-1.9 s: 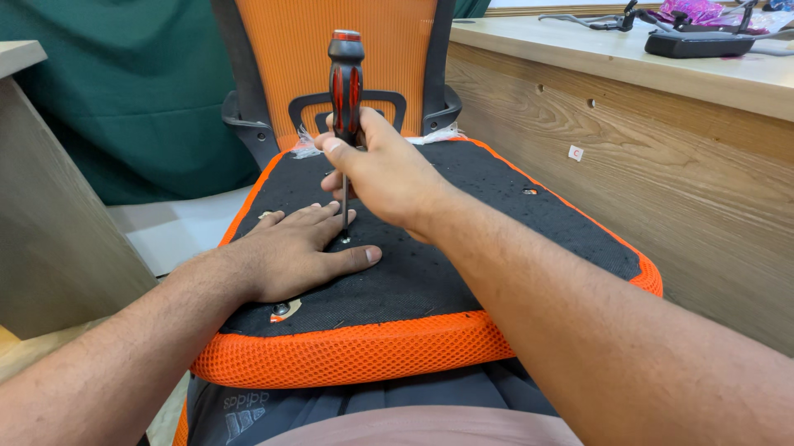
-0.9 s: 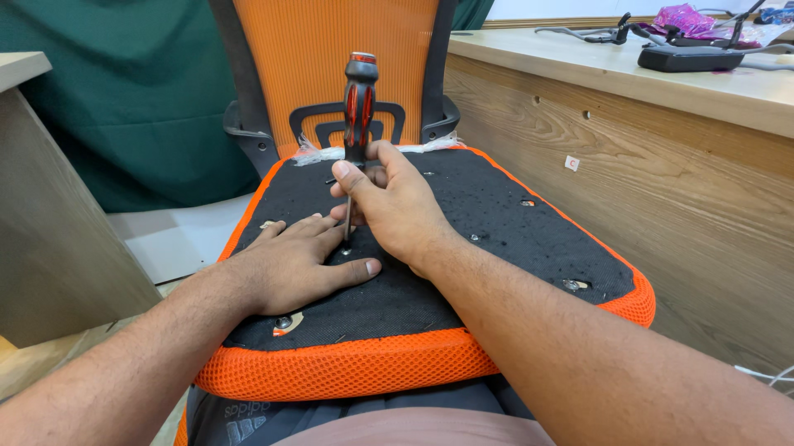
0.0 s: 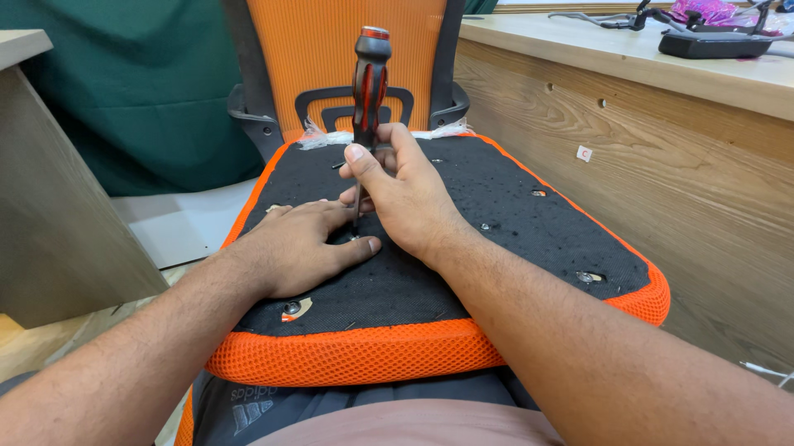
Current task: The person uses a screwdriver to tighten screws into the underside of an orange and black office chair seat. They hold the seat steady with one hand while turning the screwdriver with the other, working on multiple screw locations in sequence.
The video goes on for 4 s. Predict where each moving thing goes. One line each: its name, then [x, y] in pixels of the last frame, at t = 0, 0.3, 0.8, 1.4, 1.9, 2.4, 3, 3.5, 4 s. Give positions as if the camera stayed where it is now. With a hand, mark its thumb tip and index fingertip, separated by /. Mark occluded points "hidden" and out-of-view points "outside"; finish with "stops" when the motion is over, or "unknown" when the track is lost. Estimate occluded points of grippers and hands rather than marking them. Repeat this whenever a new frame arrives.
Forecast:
red and black screwdriver: [366, 118] [359, 119] [358, 118] [382, 131] [364, 122] [365, 121] [339, 117] [351, 118] [359, 117]
left hand: [371, 247]/[352, 212] [368, 244]/[350, 222] [367, 245]/[351, 217] [363, 235]/[354, 228] [361, 234]/[346, 229] [355, 228]/[342, 221] [348, 237]/[337, 219] [342, 238]/[340, 222] [341, 236]/[341, 222]
right hand: [354, 147]/[359, 140] [363, 142]/[344, 144] [352, 148]/[356, 141] [338, 162]/[355, 146] [346, 146]/[339, 137] [366, 137]/[344, 140] [340, 151]/[334, 141] [349, 146]/[346, 139] [354, 140]/[344, 146]

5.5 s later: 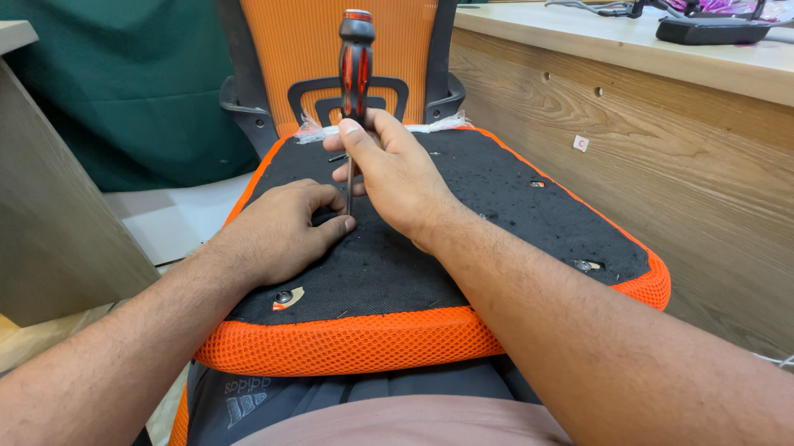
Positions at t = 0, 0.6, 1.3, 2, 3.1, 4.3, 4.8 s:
red and black screwdriver: [354, 102] [369, 110] [366, 113] [358, 110] [359, 108] [364, 109] [369, 106]
right hand: [349, 124]/[337, 130] [350, 124]/[351, 131] [335, 131]/[346, 128] [346, 131]/[340, 133] [352, 133]/[351, 134] [349, 134]/[350, 131] [349, 131]/[350, 141]

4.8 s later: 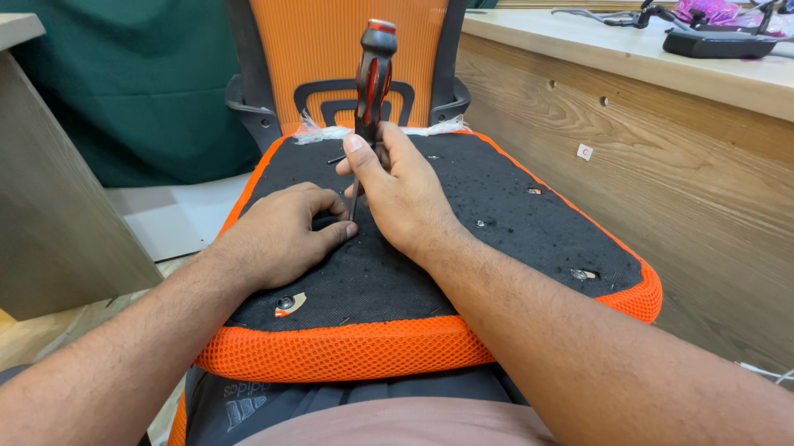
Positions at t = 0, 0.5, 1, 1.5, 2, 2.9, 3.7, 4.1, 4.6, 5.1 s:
left hand: [353, 230]/[341, 227] [352, 233]/[341, 226] [351, 232]/[344, 225] [349, 234]/[344, 228] [342, 233]/[340, 225] [329, 232]/[338, 225] [328, 233]/[335, 221] [330, 229]/[333, 210] [331, 231]/[335, 220] [345, 232]/[337, 227]
right hand: [349, 139]/[350, 148] [351, 141]/[354, 150] [352, 143]/[355, 151] [364, 139]/[351, 137] [343, 144]/[350, 147] [367, 135]/[344, 133] [341, 159]/[349, 148] [353, 136]/[335, 139] [362, 134]/[352, 143] [349, 142]/[342, 147]

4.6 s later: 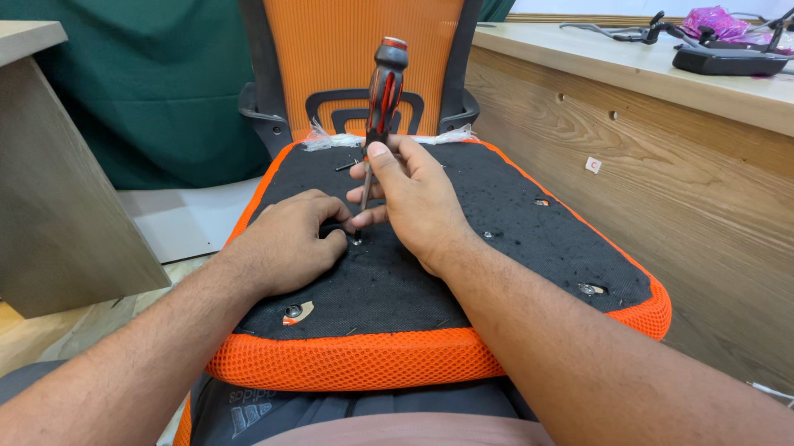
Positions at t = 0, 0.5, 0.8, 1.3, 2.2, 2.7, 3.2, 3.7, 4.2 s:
red and black screwdriver: [378, 126] [379, 127] [383, 126] [358, 125] [382, 125] [377, 124] [378, 125] [381, 127] [373, 124]
left hand: [340, 239]/[344, 228] [354, 240]/[345, 235] [360, 240]/[349, 236] [364, 242]/[347, 237] [356, 239]/[344, 235] stops
right hand: [375, 144]/[364, 152] [362, 151]/[353, 156] [357, 152]/[368, 157] [368, 148]/[355, 147] [377, 145]/[364, 152] [365, 149]/[363, 148] stops

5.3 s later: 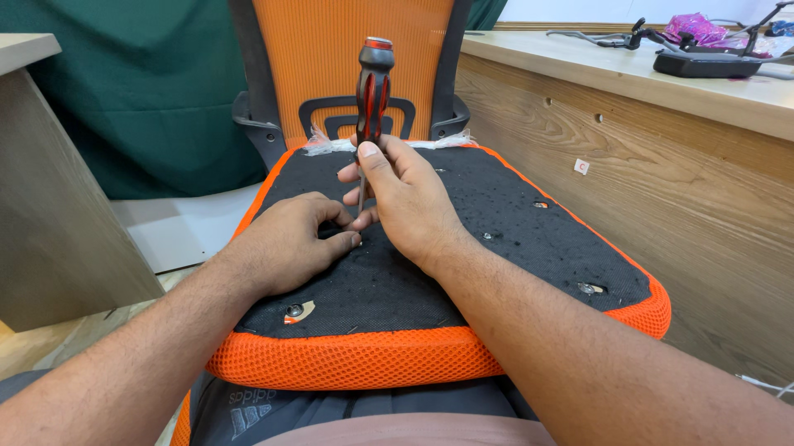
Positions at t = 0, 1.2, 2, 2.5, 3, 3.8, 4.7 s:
red and black screwdriver: [368, 126] [367, 123] [350, 117] [378, 123] [382, 123] [378, 125] [375, 121]
left hand: [361, 242]/[346, 236] [354, 243]/[347, 232] [361, 240]/[350, 235] [359, 242]/[356, 238] [370, 241]/[353, 247] [377, 238]/[357, 239] [370, 239]/[350, 236]
right hand: [365, 145]/[351, 154] [350, 141]/[347, 152] [341, 135]/[339, 154] [365, 136]/[361, 155] [369, 138]/[366, 152] [366, 141]/[366, 147] [377, 137]/[358, 148]

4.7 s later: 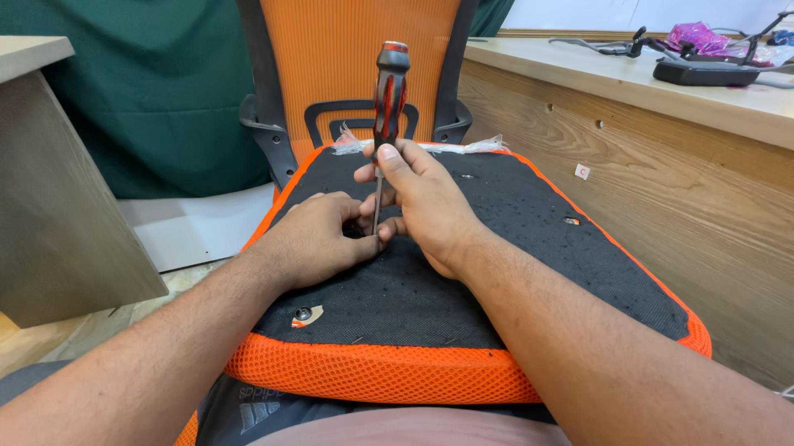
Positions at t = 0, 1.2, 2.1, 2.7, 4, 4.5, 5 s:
red and black screwdriver: [385, 130] [394, 132] [398, 135] [361, 130] [375, 127] [385, 127] [506, 137]
orange and black chair seat: [448, 266] [449, 266] [450, 265] [449, 267] [450, 266] [448, 267] [426, 261]
left hand: [377, 248]/[357, 245] [366, 252]/[362, 242] [356, 233]/[356, 221] [363, 237]/[364, 230] [381, 249]/[366, 235] [380, 249]/[368, 237] [368, 244]/[360, 237]
right hand: [387, 147]/[366, 157] [385, 147]/[376, 159] [377, 152]/[387, 155] [359, 152]/[356, 157] [370, 146]/[358, 159] [373, 151]/[363, 158] [496, 138]/[478, 151]

